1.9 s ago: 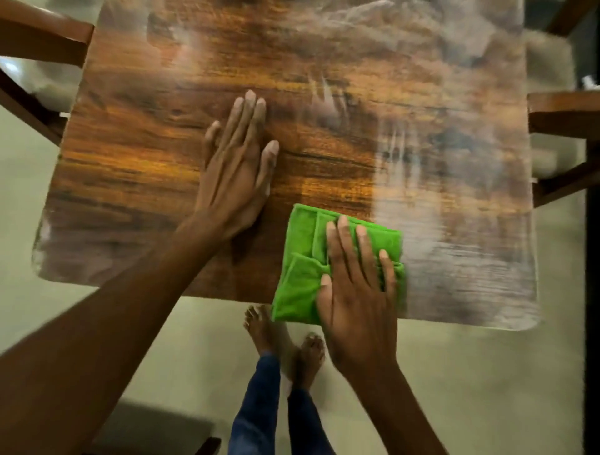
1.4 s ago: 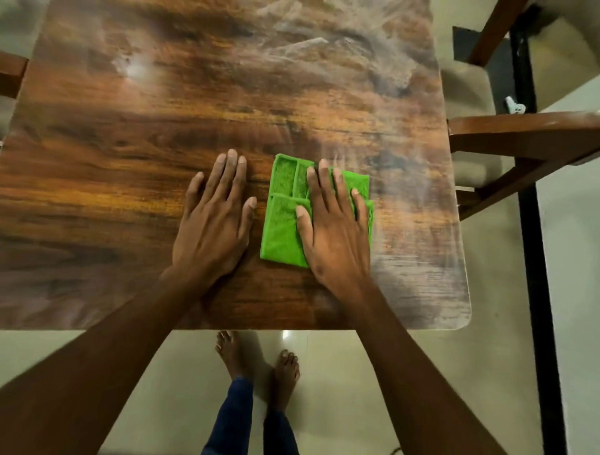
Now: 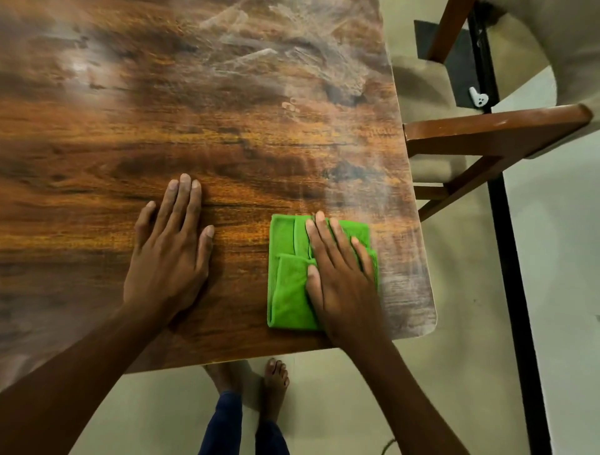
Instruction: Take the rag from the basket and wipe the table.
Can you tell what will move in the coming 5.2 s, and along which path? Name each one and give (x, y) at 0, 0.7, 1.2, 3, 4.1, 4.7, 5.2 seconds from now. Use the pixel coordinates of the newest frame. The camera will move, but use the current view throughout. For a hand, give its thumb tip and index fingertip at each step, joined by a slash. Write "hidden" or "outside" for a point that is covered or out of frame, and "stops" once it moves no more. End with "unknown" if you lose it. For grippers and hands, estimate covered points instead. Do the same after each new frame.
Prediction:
green folded rag: (322, 273) (337, 310) (330, 297) (352, 239) stops
right hand: (312, 266)/(315, 222) (333, 314)/(328, 269) (333, 299)/(313, 263) (353, 214)/(348, 161) (494, 243)/(427, 203) (473, 157)/(386, 149) (459, 226)/(371, 214)

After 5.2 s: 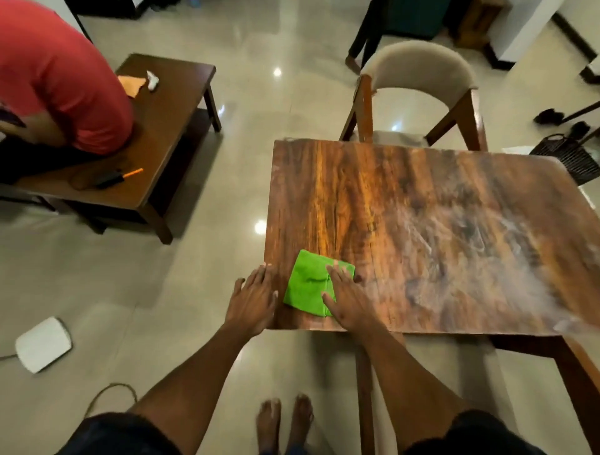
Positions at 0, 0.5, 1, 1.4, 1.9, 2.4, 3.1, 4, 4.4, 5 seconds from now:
green folded rag: (319, 283) (299, 295) (322, 307) (346, 264) (352, 265) (354, 289) (354, 272) (381, 269) (380, 243) (409, 303)
left hand: (275, 288)/(268, 267) (236, 304)/(231, 288) (276, 271)/(269, 251) (310, 262)/(305, 241) (310, 263)/(305, 241) (310, 263)/(306, 241) (309, 264)/(306, 242) (309, 265)/(305, 243) (328, 257)/(321, 234) (369, 236)/(362, 217)
right hand: (323, 292)/(331, 266) (277, 292)/(290, 270) (312, 308)/(321, 283) (337, 269)/(342, 248) (344, 263)/(349, 241) (350, 286)/(356, 262) (352, 270)/(357, 248) (378, 267)/(382, 246) (376, 242)/(379, 223) (408, 298)/(408, 271)

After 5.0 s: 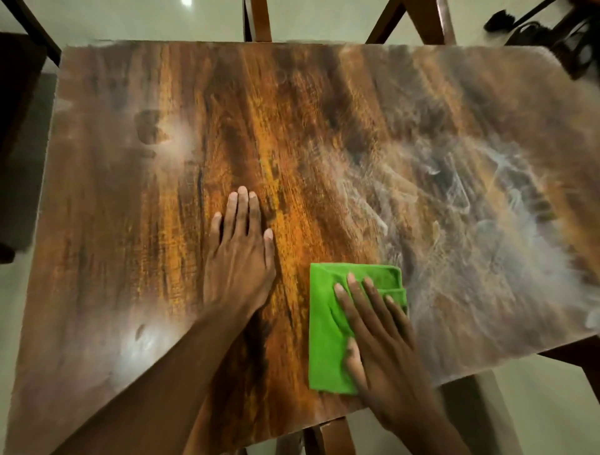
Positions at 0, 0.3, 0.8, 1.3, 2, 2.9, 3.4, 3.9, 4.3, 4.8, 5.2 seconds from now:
green folded rag: (358, 326) (335, 205) (326, 312) (386, 249) (389, 348) (404, 199) (443, 265) (427, 193) (479, 300) (450, 180) (515, 294)
left hand: (265, 229)/(248, 193) (268, 230)/(250, 193) (269, 231)/(252, 194) (270, 231)/(252, 194) (274, 233)/(254, 195) (378, 240)/(360, 205) (381, 241)/(364, 204) (380, 242)/(364, 206) (380, 243)/(363, 206) (388, 247)/(380, 209) (386, 247)/(379, 210)
right hand: (350, 342)/(345, 288) (326, 212)/(326, 172) (313, 331)/(314, 272) (375, 260)/(382, 215) (359, 366)/(362, 312) (398, 206)/(393, 173) (438, 274)/(431, 233) (421, 202)/(412, 170) (478, 313)/(465, 269) (439, 192)/(429, 158) (509, 307)/(491, 264)

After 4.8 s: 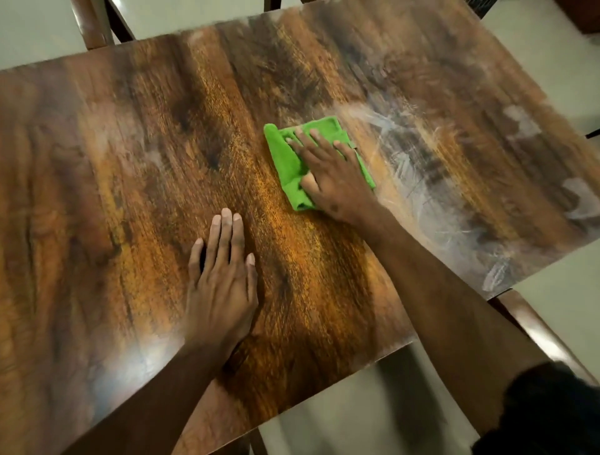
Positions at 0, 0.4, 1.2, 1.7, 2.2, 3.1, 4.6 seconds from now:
green folded rag: (318, 163) (395, 277) (367, 217) (389, 254) stops
left hand: (246, 258)/(231, 218) (247, 258)/(232, 218) (247, 260)/(233, 221) (244, 272)/(225, 228) outside unknown
right hand: (303, 180)/(293, 143) (385, 294)/(365, 250) (355, 235)/(342, 191) (397, 351)/(390, 280) outside unknown

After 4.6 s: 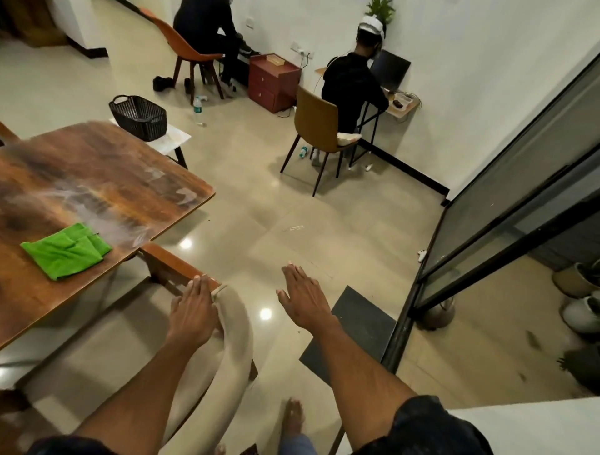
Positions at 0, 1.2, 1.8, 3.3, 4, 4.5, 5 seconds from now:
green folded rag: (67, 250) (67, 250) (67, 250) (67, 250) (67, 247) (52, 231) (89, 241)
left hand: (213, 302)/(202, 274) (268, 207)/(257, 189) (251, 172)/(234, 155) (110, 207)/(83, 220) (31, 270)/(8, 268) stops
right hand: (282, 288)/(286, 267) (328, 194)/(326, 182) (293, 156)/(286, 146) (143, 169)/(133, 168) (59, 262)/(47, 243) (37, 239)/(29, 221) (82, 253)/(68, 234)

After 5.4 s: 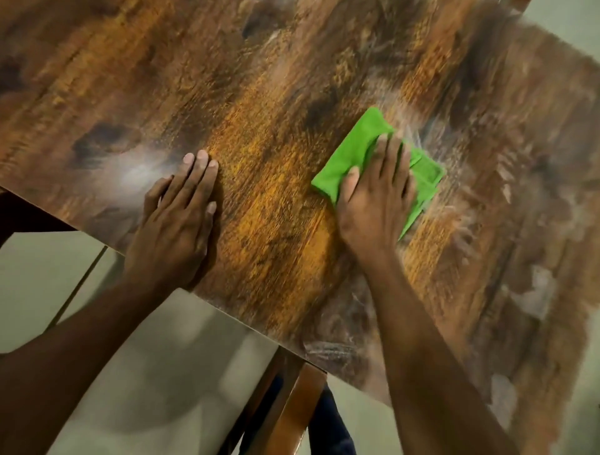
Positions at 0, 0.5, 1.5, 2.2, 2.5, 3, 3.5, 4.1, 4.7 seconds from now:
green folded rag: (379, 174) (259, 256) (372, 256) (380, 167) (384, 94) (392, 167) (395, 250) (405, 250) (422, 358)
left hand: (210, 202)/(210, 160) (206, 198)/(209, 159) (314, 202)/(315, 159) stops
right hand: (361, 168)/(395, 140) (216, 258)/(257, 218) (348, 256)/(384, 221) (356, 159)/(391, 128) (363, 84)/(382, 53) (371, 166)/(396, 132) (372, 245)/(407, 207) (380, 248)/(417, 215) (401, 348)/(438, 314)

